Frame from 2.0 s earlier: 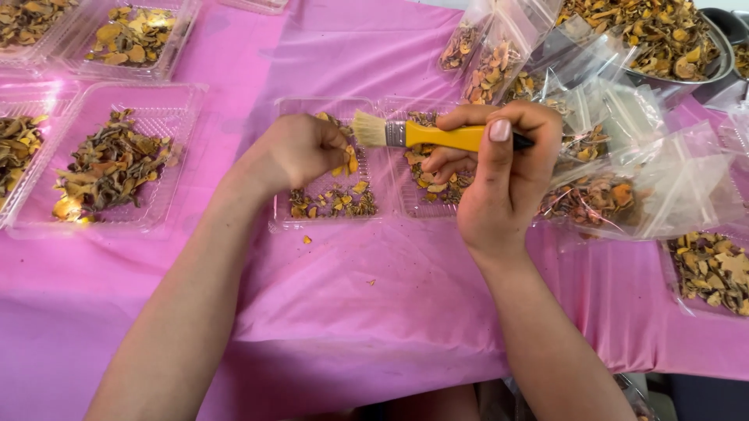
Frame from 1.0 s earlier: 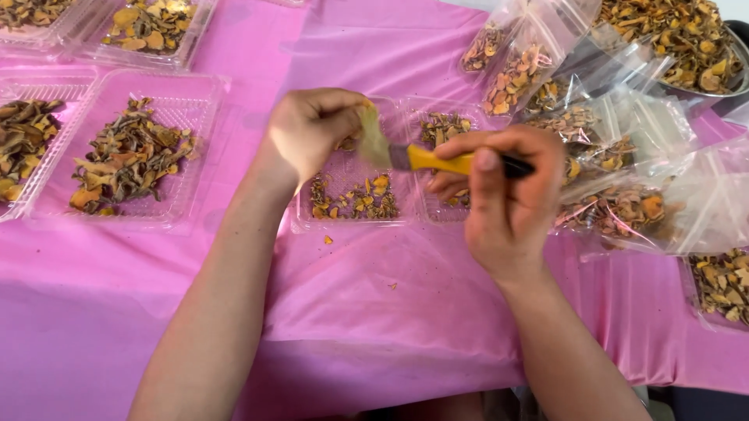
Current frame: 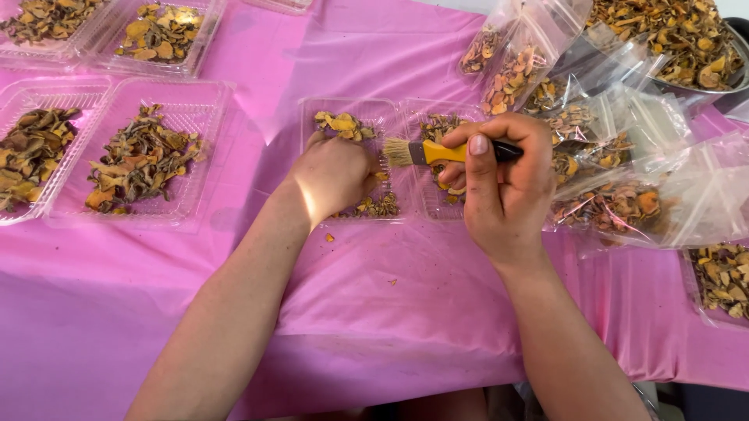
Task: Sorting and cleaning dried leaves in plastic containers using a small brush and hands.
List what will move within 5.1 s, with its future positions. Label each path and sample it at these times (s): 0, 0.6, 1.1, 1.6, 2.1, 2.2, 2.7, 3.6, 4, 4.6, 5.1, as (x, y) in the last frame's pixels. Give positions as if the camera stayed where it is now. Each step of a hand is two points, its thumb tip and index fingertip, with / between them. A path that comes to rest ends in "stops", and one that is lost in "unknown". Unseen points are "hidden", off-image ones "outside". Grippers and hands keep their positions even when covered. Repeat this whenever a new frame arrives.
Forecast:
small brush with yellow and black handle: (448, 152) (440, 150) (430, 160) (430, 164) (413, 159) (392, 162) (388, 162) (391, 194) (389, 195) (382, 195) (415, 177)
small yellow dried leaf piece: (379, 177) (371, 106) (348, 120) hidden hidden hidden hidden hidden hidden hidden hidden
pile of dried leaf crumbs: (370, 207) (370, 207) (370, 207) (354, 204) (356, 205) (358, 206) (356, 209) (364, 216) (368, 214) (373, 215) (378, 207)
left hand: (368, 176)/(358, 189) (363, 119)/(380, 110) (337, 120)/(342, 116) (310, 129)/(324, 112) (303, 132)/(308, 120) (302, 132)/(307, 121) (300, 133)/(306, 125) (303, 130)/(307, 115) stops
right hand: (481, 140)/(488, 134) (482, 146)/(486, 141) (465, 146)/(472, 141) (473, 140)/(479, 135) (459, 142)/(464, 140) (428, 150)/(433, 144) (427, 142)/(431, 143) (424, 162)/(433, 154) (414, 167)/(421, 161) (414, 162)/(418, 156) (435, 161)/(436, 148)

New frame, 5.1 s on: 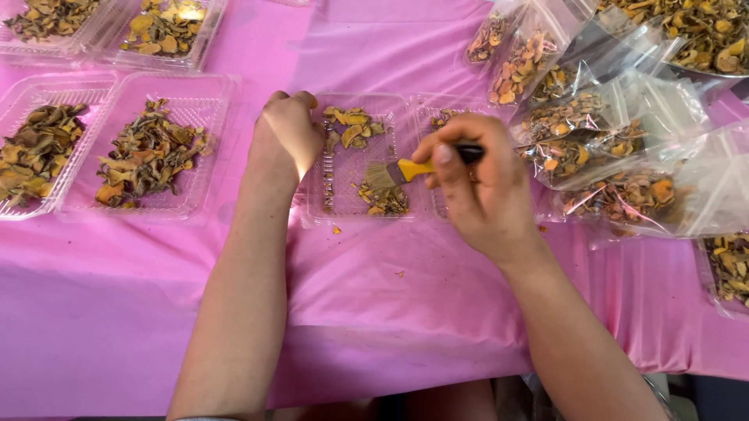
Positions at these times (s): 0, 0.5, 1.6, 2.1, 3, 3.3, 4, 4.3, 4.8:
small brush with yellow and black handle: (421, 166) (454, 139) (461, 129) (446, 153) (433, 179) (453, 161) (467, 155) (462, 153) (477, 149)
small yellow dried leaf piece: hidden hidden (366, 122) (353, 104) hidden hidden hidden hidden hidden
small yellow dried leaf piece: hidden hidden hidden hidden hidden hidden (371, 155) (362, 135) (378, 81)
left hand: (310, 119)/(313, 109) (380, 220)/(378, 190) (361, 119)/(359, 77) (348, 103)/(351, 79) (372, 213)/(348, 192) (383, 212)/(372, 184) (366, 163)/(371, 169) (363, 142)/(372, 134) (369, 90)/(381, 90)
right hand: (441, 149)/(442, 136) (479, 132)/(481, 118) (502, 138)/(494, 131) (489, 132)/(483, 125) (419, 172)/(420, 160) (474, 149)/(467, 140) (502, 154)/(498, 138) (506, 162)/(487, 148) (521, 140)/(513, 127)

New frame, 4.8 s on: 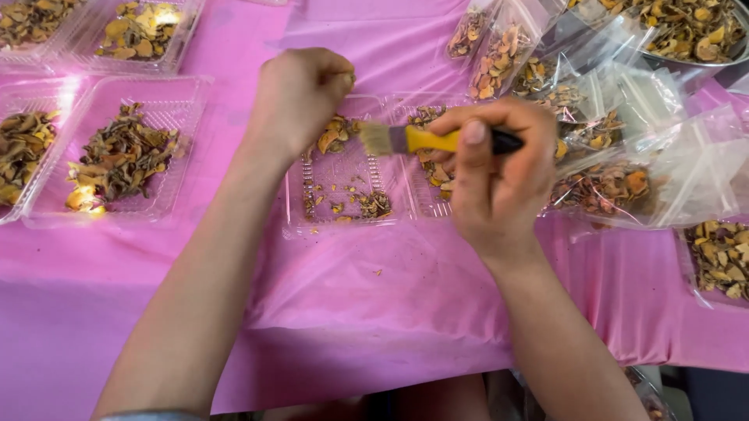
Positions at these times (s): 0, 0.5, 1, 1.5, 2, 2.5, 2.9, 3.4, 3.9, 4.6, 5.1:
small brush with yellow and black handle: (435, 140) (411, 154) (421, 153) (420, 152) (418, 151) (418, 152) (413, 152) (410, 153) (416, 153) (433, 140) (427, 142)
small yellow dried leaf piece: hidden hidden hidden hidden hidden (367, 218) (367, 218) (361, 212) (356, 207) (355, 156) (334, 140)
pile of dried leaf crumbs: (365, 206) (365, 206) (365, 206) (370, 211) (375, 219) (358, 216) (354, 221) (348, 222) (344, 211) stops
left hand: (343, 86)/(356, 86) (331, 177)/(299, 173) (354, 216)/(365, 192) (364, 209)/(369, 204) (387, 220)/(375, 220) (346, 202)/(369, 212) (358, 214)/(373, 218) (380, 222)/(349, 199) (351, 203)/(324, 191) (344, 172)/(367, 166) (320, 161)/(344, 92)
right hand: (475, 130)/(472, 118) (416, 148)/(414, 149) (446, 147)/(450, 133) (436, 144)/(433, 134) (434, 141)/(436, 129) (434, 140)/(436, 129) (430, 140)/(429, 131) (425, 141)/(428, 130) (430, 142)/(432, 131) (455, 135)/(462, 120) (467, 137)/(474, 127)

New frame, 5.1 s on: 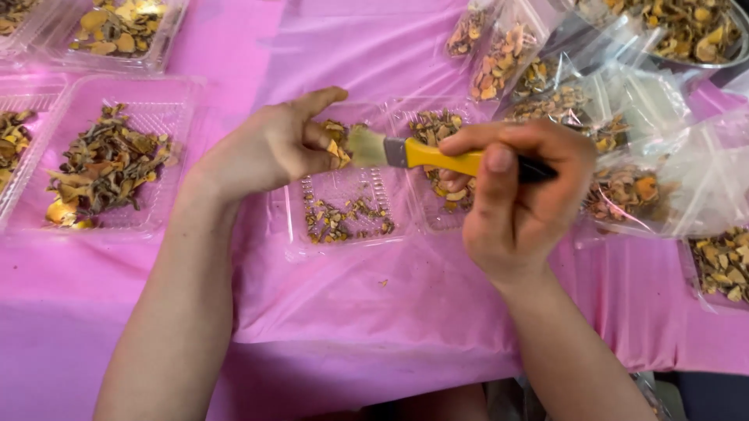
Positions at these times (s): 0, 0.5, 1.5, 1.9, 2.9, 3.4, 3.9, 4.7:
small brush with yellow and black handle: (447, 159) (407, 174) (399, 169) (410, 154) (388, 180) (357, 184) (377, 184) (355, 182)
small yellow dried leaf piece: (336, 149) (330, 130) hidden hidden hidden hidden hidden hidden
left hand: (321, 171)/(344, 96) (327, 154)/(346, 88) (297, 155)/(302, 143) (301, 158)/(298, 157) (296, 158)/(292, 162) (295, 160)/(288, 164) (300, 160)/(290, 166) (291, 145)/(291, 161)
right hand: (492, 155)/(497, 143) (450, 166)/(440, 156) (419, 170)/(414, 155) (434, 154)/(431, 138) (414, 165)/(413, 154) (389, 181)/(383, 168) (411, 163)/(415, 153) (380, 174)/(383, 163)

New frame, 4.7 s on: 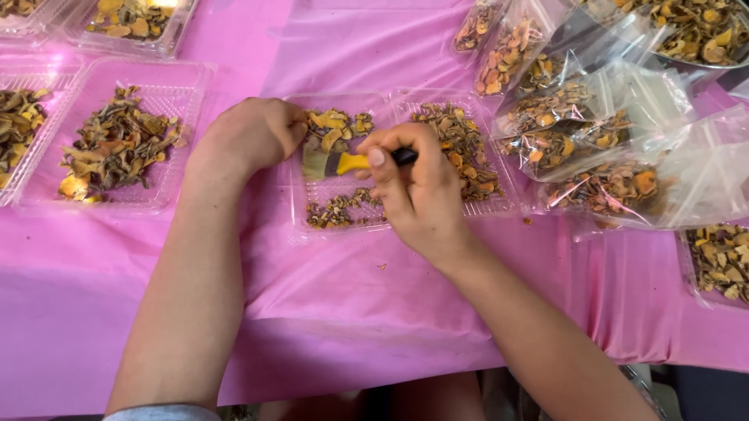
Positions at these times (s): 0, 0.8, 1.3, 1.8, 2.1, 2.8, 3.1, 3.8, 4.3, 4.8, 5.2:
small brush with yellow and black handle: (358, 161) (379, 156) (365, 150) (387, 146) (387, 157) (437, 119) (445, 115) (439, 117) (413, 156) (395, 191) (408, 183)
pile of dried leaf crumbs: (343, 209) (343, 209) (343, 209) (343, 209) (343, 209) (343, 209) (343, 209) (343, 209) (343, 209) (335, 213) (326, 212)
left hand: (296, 129)/(296, 146) (304, 141)/(304, 134) (297, 126)/(298, 132) (294, 127)/(295, 135) (294, 131)/(296, 137) (356, 146)/(356, 148) (334, 95)/(342, 85) (339, 103)/(337, 108) (292, 117)/(306, 100) (289, 112)/(313, 93) (296, 103)/(313, 92)
right hand: (382, 153)/(385, 145) (416, 125)/(413, 128) (395, 131)/(398, 132) (427, 120)/(418, 123) (426, 126)/(415, 133) (477, 111)/(478, 109) (482, 103)/(482, 103) (468, 103)/(468, 104) (431, 143)/(426, 134) (415, 178)/(403, 173) (424, 178)/(413, 175)

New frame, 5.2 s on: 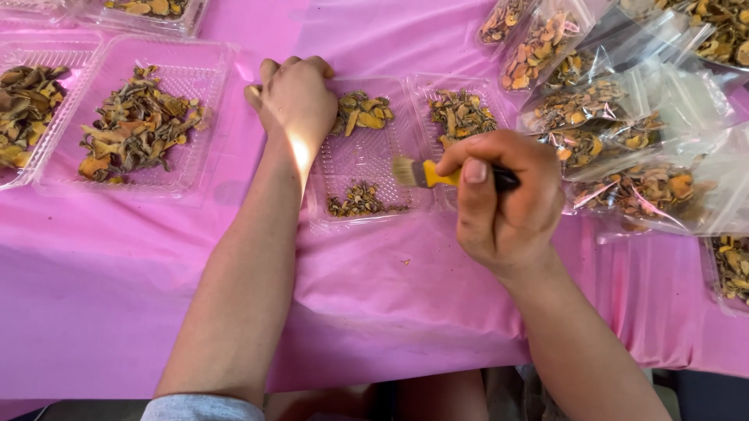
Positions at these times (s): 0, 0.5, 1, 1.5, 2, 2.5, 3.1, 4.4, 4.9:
small brush with yellow and black handle: (446, 174) (430, 190) (429, 168) (416, 170) (434, 138) (437, 139) (441, 142) (501, 139) (528, 127)
left hand: (315, 89)/(333, 78) (308, 94)/(333, 79) (307, 94)/(330, 79) (312, 89)/(331, 79) (307, 92)/(337, 76) (380, 177)/(348, 169) (354, 199)/(351, 188) (366, 127)/(378, 119) (369, 84)/(391, 89)
right hand: (467, 169)/(449, 166) (460, 171)/(458, 162) (446, 168)/(430, 163) (450, 158)/(445, 143) (451, 139)/(434, 133) (442, 137)/(434, 125) (438, 138)/(437, 124) (550, 141)/(495, 137) (568, 109)/(562, 95)

